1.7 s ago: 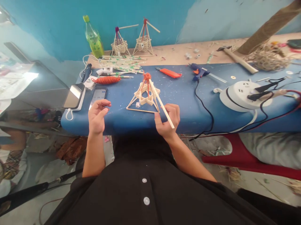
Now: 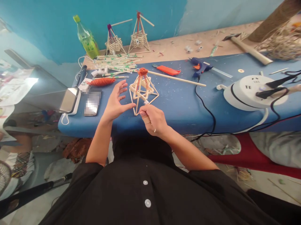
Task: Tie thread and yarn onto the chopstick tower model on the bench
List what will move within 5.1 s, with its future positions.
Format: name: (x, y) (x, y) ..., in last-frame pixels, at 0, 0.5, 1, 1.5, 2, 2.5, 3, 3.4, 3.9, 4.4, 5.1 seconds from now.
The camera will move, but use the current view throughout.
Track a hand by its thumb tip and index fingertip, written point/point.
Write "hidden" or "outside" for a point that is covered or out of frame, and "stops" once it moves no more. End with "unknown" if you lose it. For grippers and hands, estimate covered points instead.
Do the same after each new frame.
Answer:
thin white thread: (143, 108) (158, 101) (157, 98) (157, 96) (154, 95) (150, 94) (150, 93) hidden hidden hidden hidden
left hand: (136, 106)/(126, 82) (143, 99)/(135, 84) (143, 98)/(135, 85) (145, 98)/(137, 85) (145, 100)/(136, 85) (142, 101)/(137, 86) (142, 101)/(137, 87) (147, 100)/(136, 87) (146, 103)/(137, 88) (141, 105)/(138, 88) (143, 104)/(138, 88)
right hand: (141, 113)/(138, 115) (183, 104)/(172, 108) (163, 97)/(160, 102) (161, 94)/(159, 96) (155, 92)/(153, 93) (151, 93)/(148, 93) (151, 93)/(147, 91) (153, 95)/(148, 96) (148, 109)/(145, 95) (150, 103)/(145, 98) (144, 100)/(142, 102)

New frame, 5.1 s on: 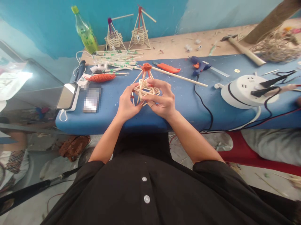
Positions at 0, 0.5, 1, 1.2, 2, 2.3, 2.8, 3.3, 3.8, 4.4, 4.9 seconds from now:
thin white thread: hidden (130, 125) (136, 122) (142, 110) (149, 108) (148, 99) hidden hidden hidden hidden hidden
left hand: (144, 101)/(139, 85) (142, 100)/(137, 84) (141, 100)/(138, 84) (142, 99)/(138, 82) (147, 95)/(138, 83) (147, 95)/(138, 83) (145, 97)/(138, 84) (147, 96)/(138, 84) (145, 97)/(138, 84) (144, 97)/(136, 88) (138, 94)/(138, 94)
right hand: (145, 97)/(143, 99) (132, 122)/(127, 122) (134, 122)/(130, 125) (139, 116)/(134, 114) (142, 113)/(141, 114) (152, 97)/(148, 101) (148, 92)/(145, 98) (147, 94)/(143, 97) (150, 93)/(145, 93) (144, 94)/(142, 94) (143, 94)/(142, 94)

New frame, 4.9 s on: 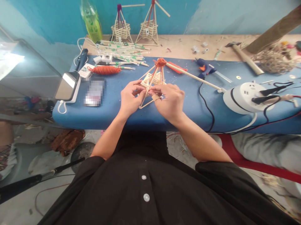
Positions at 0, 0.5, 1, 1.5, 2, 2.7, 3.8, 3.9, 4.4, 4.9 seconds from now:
chopstick tower model with orange yarn top: (153, 83) (152, 84) (153, 84) (152, 84) (151, 84) (156, 89) (153, 89) stops
thin white thread: hidden hidden (135, 81) (134, 77) (133, 75) (162, 76) (175, 93) (172, 95) (163, 90) (160, 91)
left hand: (146, 90)/(145, 90) (136, 81)/(136, 85) (125, 66)/(123, 72) (122, 59)/(120, 66) (123, 59)/(120, 64) (152, 100)/(150, 101) (146, 100)/(144, 89) (146, 100)/(142, 88) (150, 100)/(142, 87) (150, 100)/(142, 88)
right hand: (151, 90)/(150, 91) (146, 94)/(150, 88) (150, 95)/(151, 90) (148, 95)/(152, 90) (149, 77)/(151, 82) (166, 83)/(163, 79) (177, 101)/(175, 101) (175, 97)/(171, 99) (166, 92)/(161, 97) (164, 92)/(159, 95)

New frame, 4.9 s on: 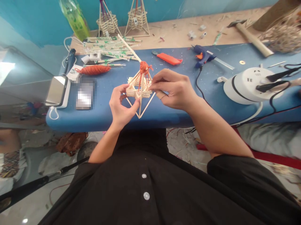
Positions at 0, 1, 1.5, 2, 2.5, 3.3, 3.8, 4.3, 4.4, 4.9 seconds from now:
thin white thread: (149, 89) hidden hidden (140, 110) (143, 107) (140, 103) (150, 92) (144, 94) (144, 95) hidden
left hand: (139, 98)/(130, 87) (140, 98)/(129, 87) (140, 99)/(128, 87) (139, 100)/(128, 87) (139, 100)/(129, 87) (140, 100)/(129, 88) (140, 100)/(130, 88) (140, 100)/(131, 89) (141, 100)/(130, 89) (138, 101)/(133, 97)
right hand: (153, 89)/(148, 93) (147, 97)/(142, 94) (146, 95)/(144, 98) (144, 118)/(141, 122) (143, 111)/(148, 113) (146, 109)/(140, 111) (157, 93)/(149, 93) (147, 94)/(145, 100) (147, 94)/(145, 100) (145, 94)/(142, 91)

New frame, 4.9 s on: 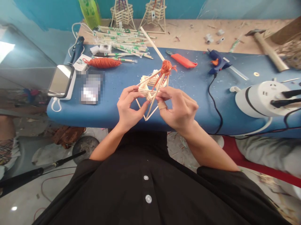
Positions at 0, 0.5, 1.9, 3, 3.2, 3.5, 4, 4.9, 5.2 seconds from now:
chopstick tower model with orange yarn top: (154, 87) (154, 89) (156, 88) (161, 82) (160, 82) (159, 81) (158, 82) (158, 81) (156, 81)
left hand: (149, 101)/(144, 96) (146, 98)/(147, 98) (137, 100)/(137, 101) (152, 98)/(153, 99) (155, 98)/(153, 91) (153, 96)/(154, 91) (160, 96)/(143, 74) (157, 94)/(141, 74) (155, 95)/(141, 74)
right hand: (160, 95)/(157, 92) (155, 101)/(159, 91) (160, 97)/(160, 88) (161, 96)/(157, 96) (162, 96)/(159, 96) (167, 95)/(158, 93) (164, 92)/(156, 93) (160, 94)/(149, 88) (161, 97)/(161, 80)

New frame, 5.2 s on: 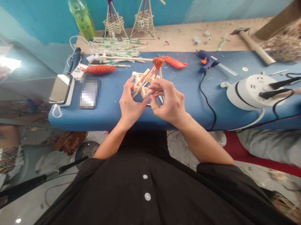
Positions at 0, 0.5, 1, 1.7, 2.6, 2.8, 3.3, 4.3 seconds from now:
left hand: (149, 96)/(133, 78) (147, 94)/(133, 78) (147, 94)/(132, 78) (148, 96)/(131, 76) (139, 103)/(134, 94) (132, 95)/(134, 93) (146, 91)/(136, 78) (145, 94)/(133, 75)
right hand: (152, 97)/(150, 82) (149, 98)/(145, 85) (148, 98)/(146, 87) (152, 93)/(143, 92) (163, 98)/(162, 97) (159, 97)/(158, 99) (159, 85)/(156, 80) (154, 81)/(151, 80)

